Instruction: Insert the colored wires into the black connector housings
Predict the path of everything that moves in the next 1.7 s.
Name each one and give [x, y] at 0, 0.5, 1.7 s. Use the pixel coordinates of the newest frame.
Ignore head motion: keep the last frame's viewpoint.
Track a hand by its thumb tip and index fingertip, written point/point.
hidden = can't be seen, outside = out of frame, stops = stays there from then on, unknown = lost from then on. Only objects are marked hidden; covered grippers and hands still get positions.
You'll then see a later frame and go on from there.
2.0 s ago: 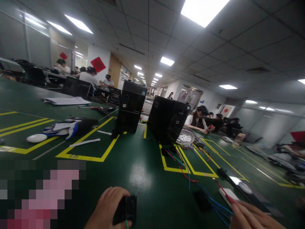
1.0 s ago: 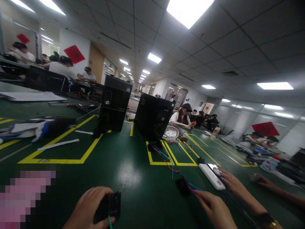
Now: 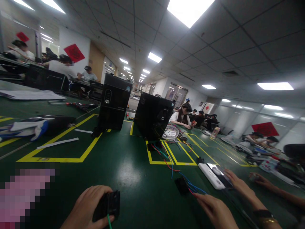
right hand: [199, 200]/[192, 195] [199, 198]/[192, 193] [193, 190]/[185, 183]

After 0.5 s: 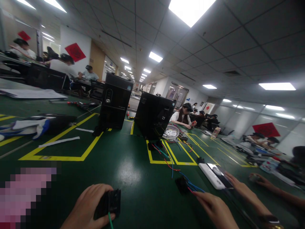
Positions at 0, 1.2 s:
right hand: [199, 198]/[192, 193] [193, 190]/[185, 183]

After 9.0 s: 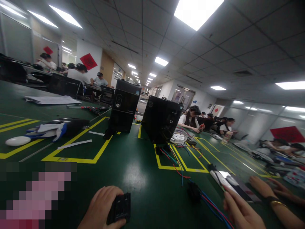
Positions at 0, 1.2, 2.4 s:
black connector housing with blue wires: [193, 191] [192, 192] [190, 187]
right hand: [223, 194]/[219, 189] [201, 195]/[193, 187] [196, 188]/[191, 180]

